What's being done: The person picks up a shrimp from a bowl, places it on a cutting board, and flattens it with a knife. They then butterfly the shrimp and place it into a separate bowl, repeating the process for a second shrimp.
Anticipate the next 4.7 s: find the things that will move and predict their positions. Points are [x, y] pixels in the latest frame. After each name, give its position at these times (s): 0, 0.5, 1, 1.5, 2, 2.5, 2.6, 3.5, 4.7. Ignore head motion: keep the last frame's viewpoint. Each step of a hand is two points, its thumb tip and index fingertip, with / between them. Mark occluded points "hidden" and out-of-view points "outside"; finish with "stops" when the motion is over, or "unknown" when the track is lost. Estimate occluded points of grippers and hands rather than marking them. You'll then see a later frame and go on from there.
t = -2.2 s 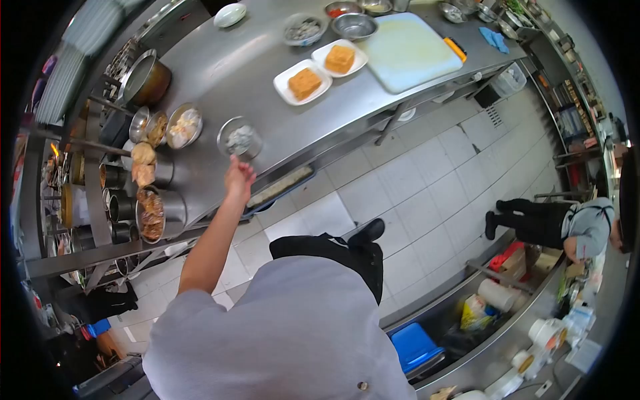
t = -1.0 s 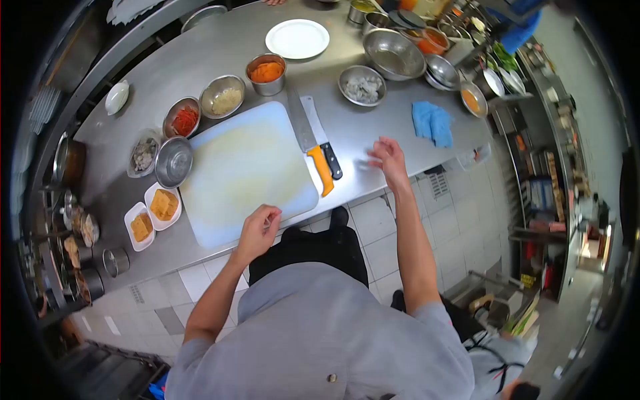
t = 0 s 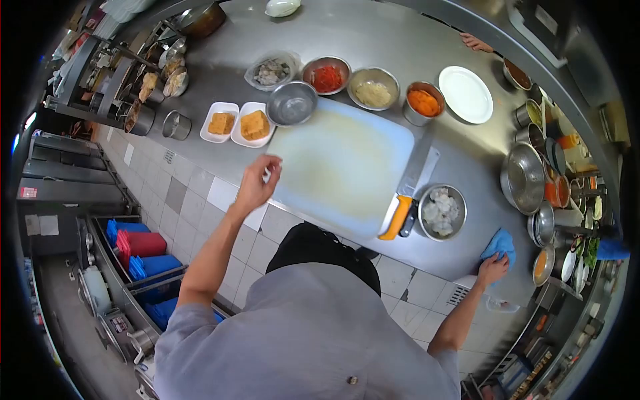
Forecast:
yellow-handled chef's knife: [408, 190] [408, 190] [408, 190] [408, 190] [408, 190] [409, 193] [403, 195] [362, 235] [348, 232]
blue cloth: [499, 248] [485, 251] stops
raw peeled shrimp: hidden hidden hidden hidden [263, 49] [257, 49] [254, 59] [336, 185] hidden
left hand: [279, 169]/[279, 163] [259, 71]/[262, 68] [276, 64]/[281, 59] [278, 57]/[276, 59] [266, 49]/[269, 50] [256, 47]/[254, 49] [256, 57]/[253, 58] [332, 198]/[330, 189] unknown
right hand: [495, 250]/[508, 251] [393, 233]/[406, 232] [413, 223]/[424, 219] [401, 236]/[411, 229] [412, 224]/[423, 217] [396, 227]/[402, 216] [388, 229]/[396, 219] [364, 267]/[371, 258] [347, 266]/[355, 257]

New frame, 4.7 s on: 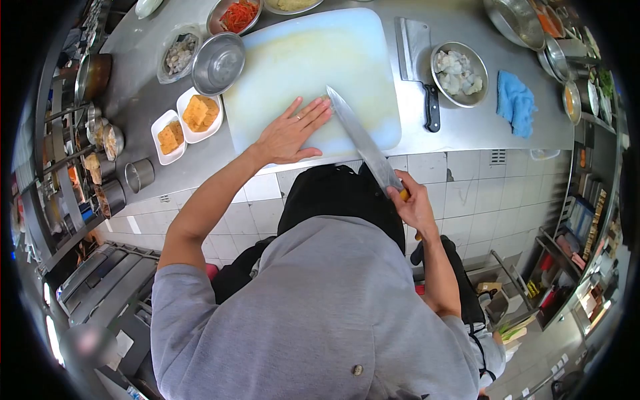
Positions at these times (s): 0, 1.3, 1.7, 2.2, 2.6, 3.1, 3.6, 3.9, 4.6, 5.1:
yellow-handled chef's knife: [369, 151] [361, 175] [357, 182] [387, 192] [387, 173] [375, 170] [366, 166] [363, 163] [385, 154] [385, 151]
raw peeled shrimp: hidden [326, 106] [327, 109] [324, 106] [322, 105] [317, 107] [312, 108] stops
right hand: [389, 188]/[392, 174] [371, 204]/[375, 192] [374, 220]/[379, 207] [405, 227]/[409, 214] [410, 207]/[414, 192] [406, 200]/[408, 185] [403, 199]/[405, 184] [403, 199]/[405, 184] [412, 192]/[415, 180] [410, 187]/[413, 175]

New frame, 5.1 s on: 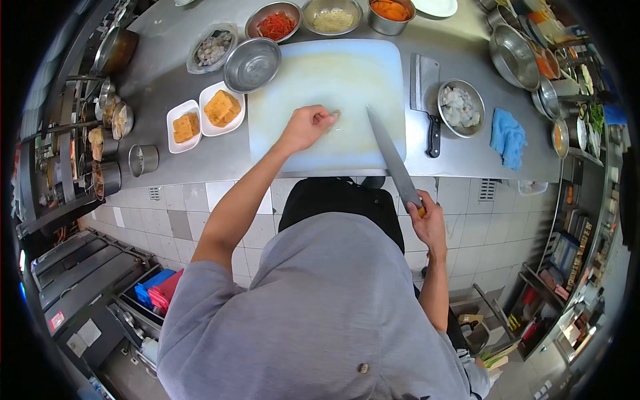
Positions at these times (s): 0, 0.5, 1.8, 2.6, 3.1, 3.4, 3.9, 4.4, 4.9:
raw peeled shrimp: [330, 118] [332, 125] [346, 125] [344, 125] [343, 123] [343, 123] [343, 123] [418, 108] hidden
left hand: [334, 123]/[327, 121] [328, 115]/[330, 122] [345, 125]/[347, 119] [340, 109]/[341, 107] [251, 80]/[249, 66] [250, 78]/[248, 66] [300, 85]/[297, 70] [422, 117]/[416, 95] [343, 102]/[344, 101]

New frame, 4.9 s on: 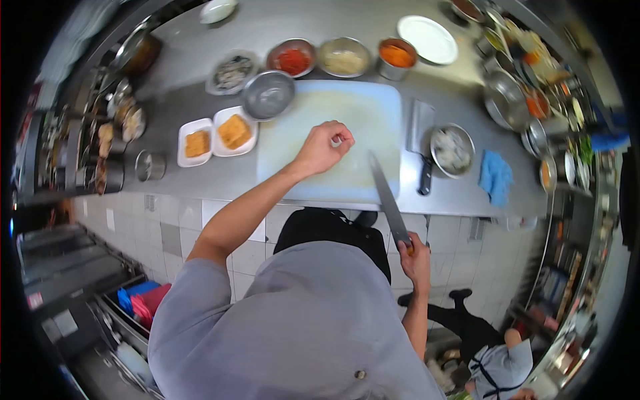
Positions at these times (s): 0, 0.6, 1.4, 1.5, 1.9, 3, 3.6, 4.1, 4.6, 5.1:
yellow-handled chef's knife: [389, 204] [384, 197] [379, 195] [379, 194] [381, 188] [381, 187] [378, 182] [390, 198] [387, 205] [386, 206]
raw peeled shrimp: hidden hidden hidden hidden [214, 62] [224, 57] [269, 70] [353, 161] [359, 164] [360, 163]
left hand: [348, 140]/[349, 139] [212, 75]/[214, 70] [216, 75]/[222, 69] [216, 76]/[220, 71] [213, 63]/[212, 62] [221, 56]/[222, 50] [264, 73]/[262, 58] [349, 173]/[350, 161] [354, 177]/[351, 162] [348, 195]/[362, 167]
right hand: [400, 242]/[405, 234] [394, 233]/[398, 229] [383, 230]/[387, 231] [384, 230]/[388, 230] [387, 223]/[391, 225] [386, 222]/[389, 225] [387, 219]/[391, 219] [397, 232]/[400, 234] [399, 237]/[401, 237] [399, 238]/[400, 238]

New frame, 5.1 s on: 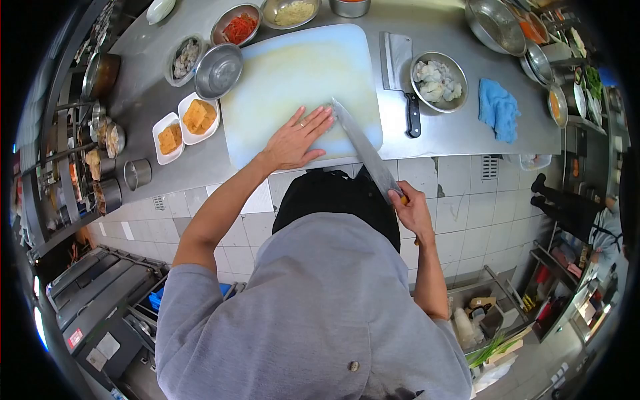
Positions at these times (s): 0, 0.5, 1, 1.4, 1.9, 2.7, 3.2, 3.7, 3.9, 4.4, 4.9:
yellow-handled chef's knife: [369, 156] [359, 134] [367, 164] [372, 186] [375, 177] [366, 171] [367, 170] [367, 168] [367, 168] [364, 164] [364, 162]
raw peeled shrimp: [329, 114] [327, 114] [329, 114] [330, 119] [316, 117] stops
left hand: [323, 152]/[332, 118] [325, 154]/[332, 118] [326, 155]/[332, 117] [336, 124]/[327, 110] [311, 120]/[305, 112] [314, 118]/[312, 116] [307, 112]/[306, 108] [313, 115]/[310, 112] [306, 116]/[303, 116] [273, 114]/[267, 117] [210, 81]/[202, 80]
right hand: [390, 191]/[392, 190] [383, 166]/[384, 162] [387, 198]/[390, 198] [393, 222]/[396, 219] [393, 216]/[397, 213] [392, 207]/[395, 203] [392, 206]/[396, 203] [393, 206]/[397, 204] [393, 205]/[397, 203] [390, 199]/[395, 197] [391, 200]/[396, 198]

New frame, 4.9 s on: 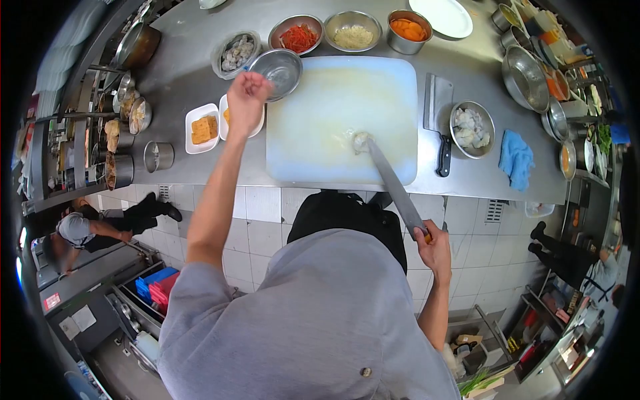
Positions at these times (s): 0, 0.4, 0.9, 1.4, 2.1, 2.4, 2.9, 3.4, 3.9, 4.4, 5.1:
left hand: [270, 83]/[263, 80] [260, 70]/[271, 53] [269, 98]/[272, 93] [261, 83]/[265, 79] [250, 80]/[263, 77] [250, 81]/[259, 78] [254, 77]/[263, 65] [259, 86]/[268, 82] [279, 68]/[275, 63] [365, 146]/[364, 138] [387, 117]/[386, 117]

